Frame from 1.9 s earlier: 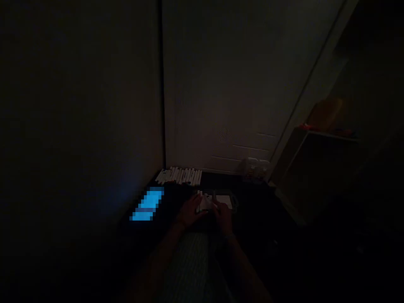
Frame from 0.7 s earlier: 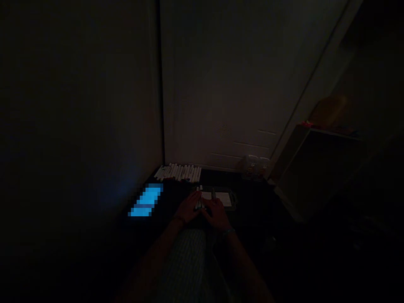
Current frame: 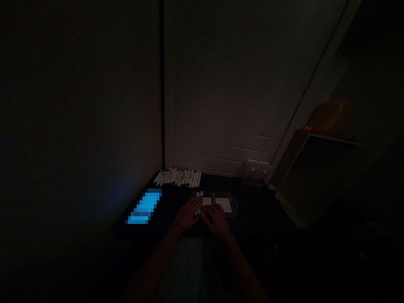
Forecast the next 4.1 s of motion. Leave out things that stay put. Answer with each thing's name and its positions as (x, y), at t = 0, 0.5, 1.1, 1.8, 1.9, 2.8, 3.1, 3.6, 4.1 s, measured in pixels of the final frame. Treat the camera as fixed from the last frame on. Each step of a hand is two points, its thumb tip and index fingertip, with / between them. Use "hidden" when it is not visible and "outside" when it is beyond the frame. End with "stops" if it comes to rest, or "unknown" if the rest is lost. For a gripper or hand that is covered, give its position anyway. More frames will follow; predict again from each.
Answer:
right hand: (204, 215)/(202, 206) (204, 216)/(201, 206) (203, 216)/(201, 205) (205, 214)/(202, 206) (206, 214)/(202, 206) (207, 213)/(202, 206) (207, 213)/(202, 205) (209, 211)/(205, 204) (202, 198)/(206, 203)

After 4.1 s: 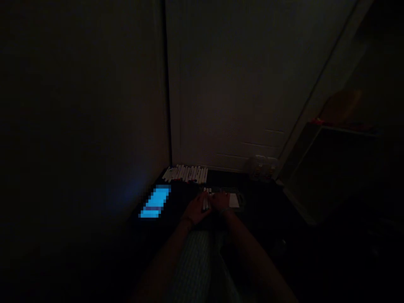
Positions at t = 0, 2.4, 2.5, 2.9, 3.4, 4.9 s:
left hand: (212, 210)/(209, 193) (214, 210)/(209, 191) (214, 209)/(209, 191) (214, 209)/(210, 192) (214, 209)/(209, 192) (213, 210)/(214, 204)
right hand: (210, 195)/(214, 199) (209, 195)/(213, 200) (210, 195)/(213, 201) (209, 194)/(214, 199) (209, 196)/(214, 200) (217, 192)/(213, 184)

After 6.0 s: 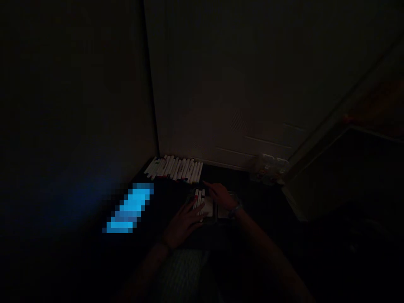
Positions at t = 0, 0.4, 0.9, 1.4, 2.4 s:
white marker: (203, 201) (201, 201) (202, 203) (201, 201) (214, 197)
left hand: (200, 225)/(208, 214) (197, 224)/(207, 217) (198, 225)/(208, 214) (198, 227)/(208, 215) (197, 226)/(195, 203)
right hand: (210, 191)/(204, 183) (202, 189)/(201, 189) (201, 192)/(200, 189) (209, 189)/(209, 182) (216, 204)/(213, 204)

